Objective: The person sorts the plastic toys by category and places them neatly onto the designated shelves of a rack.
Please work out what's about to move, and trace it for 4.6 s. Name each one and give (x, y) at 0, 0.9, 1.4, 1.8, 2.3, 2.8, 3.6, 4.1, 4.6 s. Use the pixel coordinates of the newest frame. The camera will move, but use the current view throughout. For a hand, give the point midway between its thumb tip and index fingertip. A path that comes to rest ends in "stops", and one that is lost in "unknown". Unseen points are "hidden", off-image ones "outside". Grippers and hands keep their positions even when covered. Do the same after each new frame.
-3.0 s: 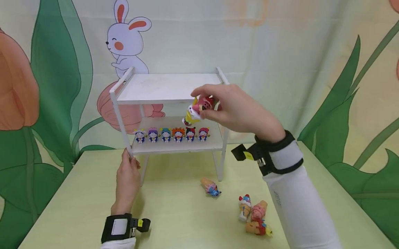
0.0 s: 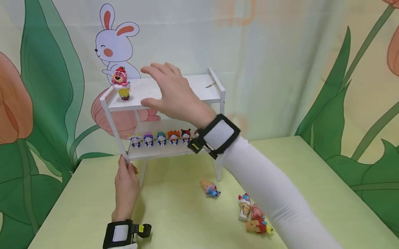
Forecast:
right hand: (144, 91) (200, 128) (212, 148) (220, 153) (210, 171) (207, 178) (204, 184) (205, 181) (203, 176)

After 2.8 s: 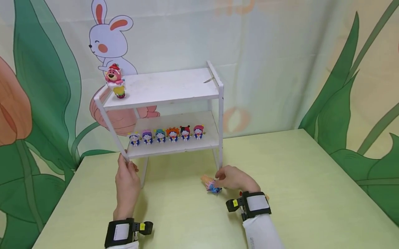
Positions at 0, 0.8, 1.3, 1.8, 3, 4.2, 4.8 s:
blue donkey figure in pink ice cream cone: (211, 184) (209, 185) (210, 184) (210, 180) (206, 167) (195, 140) (143, 79)
right hand: (208, 175) (206, 181) (206, 177) (204, 173) (201, 163) (190, 139) (144, 86)

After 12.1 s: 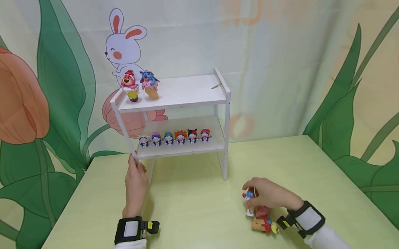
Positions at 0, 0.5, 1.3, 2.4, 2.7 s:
blue monster cone figure with red hat: (251, 201) (248, 193) (237, 182) (189, 93) (169, 82)
right hand: (234, 188) (233, 185) (225, 175) (182, 100) (165, 86)

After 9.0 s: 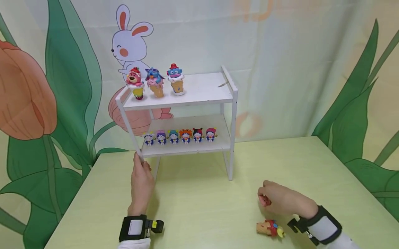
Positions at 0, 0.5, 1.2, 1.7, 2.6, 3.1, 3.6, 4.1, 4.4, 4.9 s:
pink pig ice cream cone figure: (265, 200) (265, 193) (263, 186) (261, 185) (261, 180) (252, 138) (230, 95) (203, 77) (199, 76) (197, 74)
right hand: (253, 195) (250, 191) (245, 183) (244, 183) (243, 175) (235, 140) (215, 98) (191, 83) (189, 83) (187, 80)

